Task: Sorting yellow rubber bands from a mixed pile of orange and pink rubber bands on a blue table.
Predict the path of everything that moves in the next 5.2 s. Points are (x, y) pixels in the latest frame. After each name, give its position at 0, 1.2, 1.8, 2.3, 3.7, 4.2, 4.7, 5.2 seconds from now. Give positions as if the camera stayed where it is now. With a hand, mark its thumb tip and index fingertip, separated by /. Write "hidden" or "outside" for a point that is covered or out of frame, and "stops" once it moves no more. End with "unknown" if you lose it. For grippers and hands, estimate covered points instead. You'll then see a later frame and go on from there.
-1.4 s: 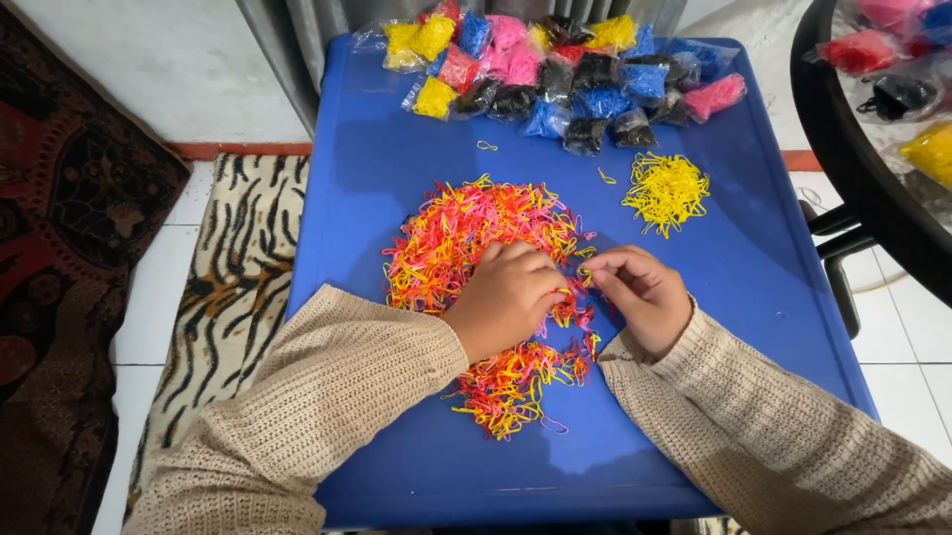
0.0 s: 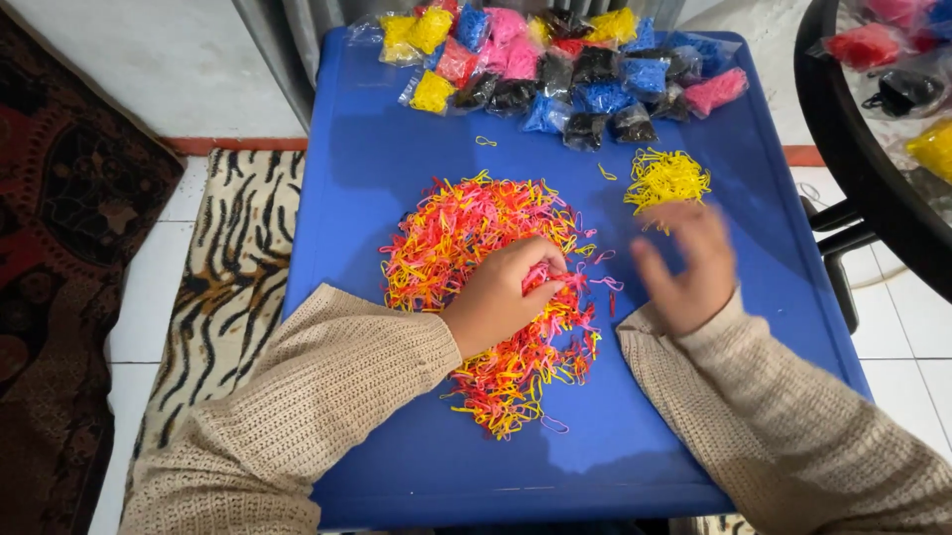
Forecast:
yellow rubber band: hidden hidden hidden hidden (567, 300) (584, 281) hidden hidden
left hand: (560, 284)/(563, 267) (539, 279)/(562, 284) (555, 304)/(558, 287) (558, 296)/(564, 279) (573, 309)/(573, 278) (570, 304)/(571, 282) (552, 303)/(573, 304) (580, 347)/(578, 316)
right hand: (635, 237)/(643, 219) (576, 293)/(570, 279) (597, 264)/(596, 261) (583, 281)/(589, 275) (579, 296)/(575, 299) (604, 273)/(599, 279) (704, 197)/(702, 175) (618, 242)/(621, 195)

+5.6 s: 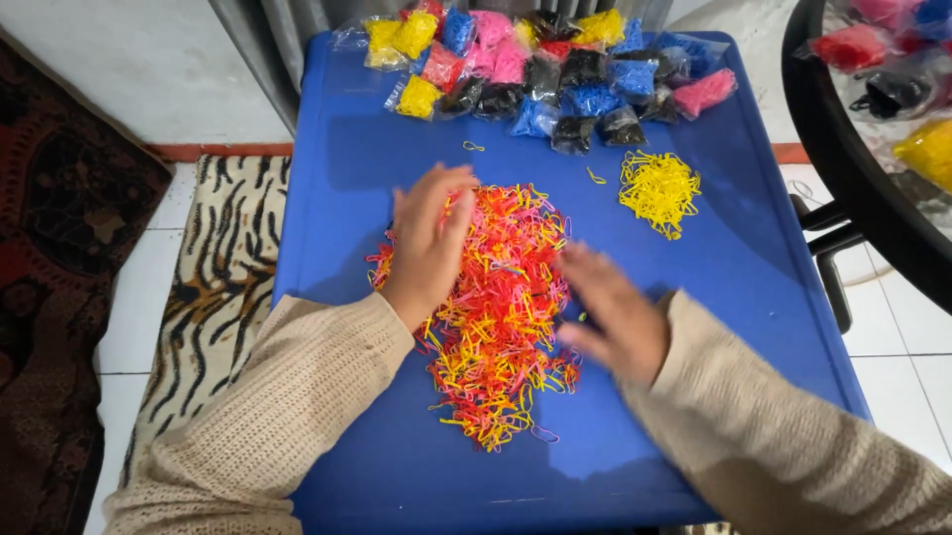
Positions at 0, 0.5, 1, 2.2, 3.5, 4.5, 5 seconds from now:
mixed pile of orange, pink and yellow rubber bands: (488, 305) (491, 303) (479, 321) (472, 314) (487, 324) stops
left hand: (468, 197)/(481, 182) (438, 175)/(432, 157) (449, 175)/(442, 156) (586, 388)/(606, 356) (498, 288)/(544, 241) (517, 272)/(519, 266) (527, 274)/(540, 224)
right hand: (557, 330)/(557, 265) (548, 258)/(555, 201) (459, 257)/(443, 192) (618, 225)/(605, 238) (552, 287)/(544, 268) (541, 260)/(527, 250) (543, 266)/(541, 247)

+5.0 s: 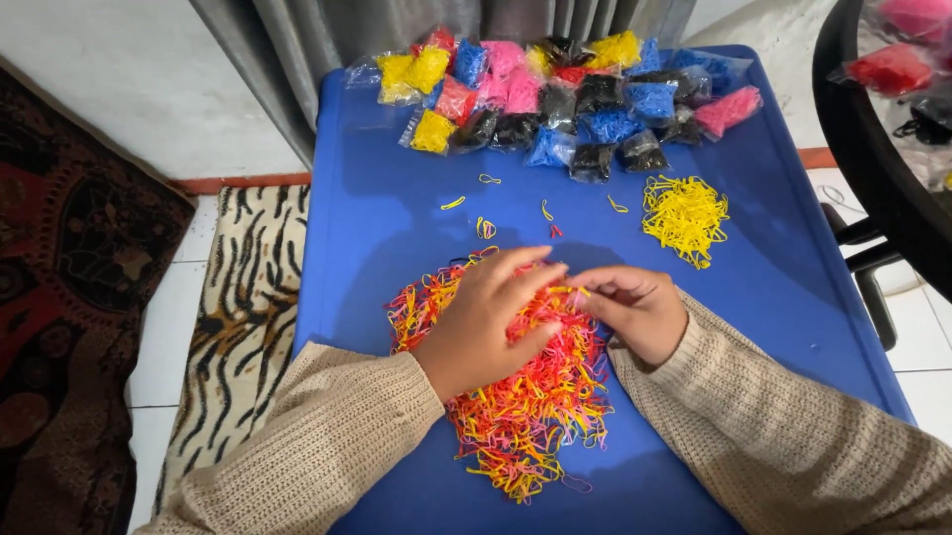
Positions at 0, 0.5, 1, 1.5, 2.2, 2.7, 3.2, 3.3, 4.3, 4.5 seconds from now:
small bunch of yellow rubber bands: (573, 293) (568, 298) (568, 308) (575, 297) (580, 278) (591, 287) (608, 301) (607, 300) (592, 283) (621, 276)
left hand: (555, 321)/(567, 269) (551, 312)/(561, 279) (548, 304)/(555, 303) (535, 291)/(546, 283) (539, 314)/(547, 299) (530, 311)/(547, 293) (528, 305)/(550, 284) (527, 303)/(549, 282) (545, 313)/(547, 300) (537, 309)/(543, 304)
right hand: (568, 303)/(566, 284) (576, 305)/(576, 286) (570, 315)/(568, 297) (579, 296)/(577, 281) (592, 280)/(580, 267) (595, 272)/(574, 267) (595, 278)/(590, 269) (598, 277)/(585, 271) (590, 286)/(589, 276) (618, 268)/(608, 265)

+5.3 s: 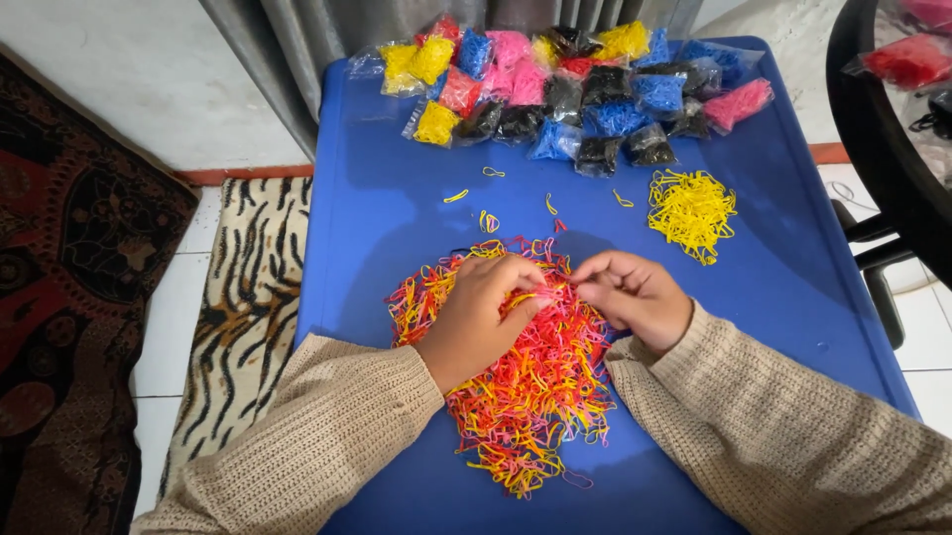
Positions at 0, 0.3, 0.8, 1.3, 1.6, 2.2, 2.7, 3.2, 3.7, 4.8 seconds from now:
small bunch of yellow rubber bands: hidden hidden (631, 281) (614, 281) (604, 280) (606, 303) (621, 278) (630, 329) (609, 292) hidden
left hand: (545, 299)/(544, 279) (554, 305)/(550, 285) (551, 320)/(549, 291) (539, 306)/(550, 294) (543, 302)/(554, 288) (553, 316)/(559, 272) (557, 313)/(558, 269) (550, 309)/(559, 268) (555, 314)/(562, 270) (538, 319)/(560, 307)
right hand: (586, 294)/(579, 283) (575, 300)/(569, 296) (628, 263)/(620, 271) (575, 308)/(568, 297) (610, 270)/(605, 267) (561, 330)/(560, 304) (590, 279)/(583, 275) (596, 281)/(593, 284) (574, 303)/(574, 297) (601, 277)/(590, 259)

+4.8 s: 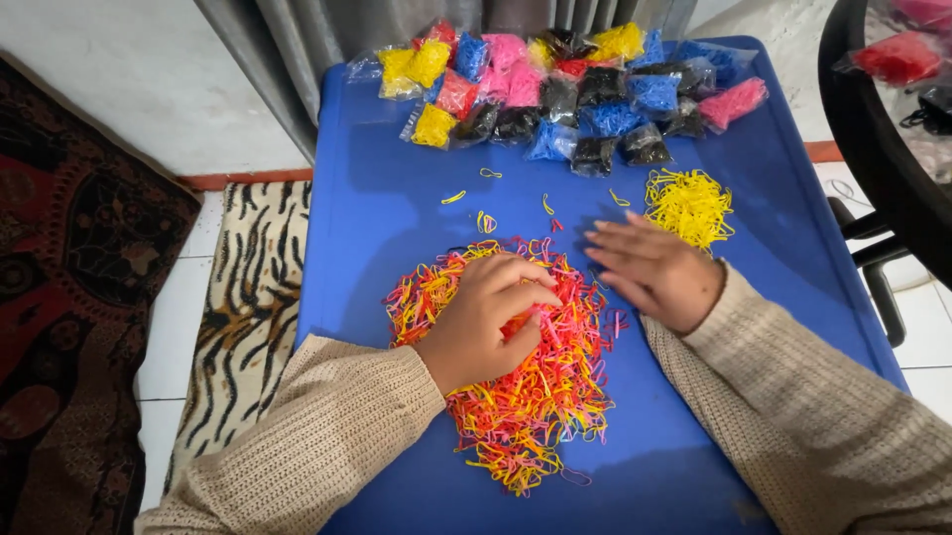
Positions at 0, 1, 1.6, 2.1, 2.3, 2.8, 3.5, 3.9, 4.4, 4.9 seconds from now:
left hand: (534, 317)/(556, 305) (529, 311)/(553, 304) (505, 258)/(514, 243) (480, 242)/(479, 206) (490, 232)/(495, 210) (476, 218)/(479, 201) (492, 235)/(511, 223) (488, 256)/(526, 243) (485, 239)/(517, 221) (504, 269)/(531, 242)
right hand: (597, 276)/(586, 258) (631, 237)/(638, 234) (620, 237)/(628, 209) (545, 253)/(517, 223) (522, 241)/(500, 223) (512, 219)/(477, 199) (543, 198)/(539, 204) (610, 219)/(602, 214) (633, 260)/(612, 234) (595, 327)/(581, 299)

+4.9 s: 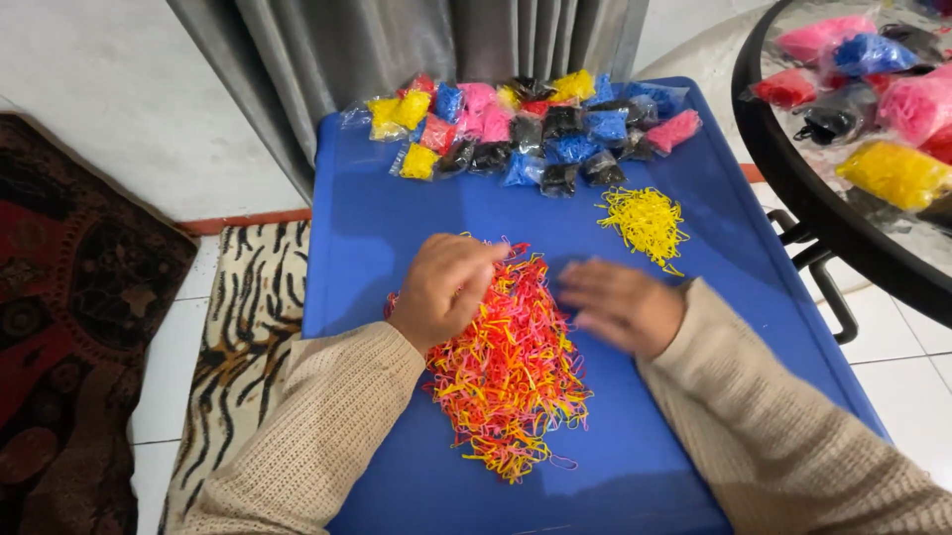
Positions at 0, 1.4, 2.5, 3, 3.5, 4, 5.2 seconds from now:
mixed pile of orange, pink and yellow rubber bands: (501, 354) (492, 344) (485, 327) stops
small clump of yellow and orange rubber bands: hidden hidden (547, 329) (534, 317) (541, 314) (538, 311) hidden
left hand: (486, 271)/(508, 248) (516, 321)/(537, 310) (549, 337)/(564, 304) (535, 320)/(547, 318) (534, 329)/(538, 322) (536, 317)/(526, 329) (529, 311)/(547, 275)
right hand: (570, 323)/(557, 299) (550, 414)/(522, 399) (552, 341)/(558, 308) (562, 319)/(558, 304) (589, 324)/(563, 287) (560, 323)/(553, 308) (577, 303)/(557, 285)

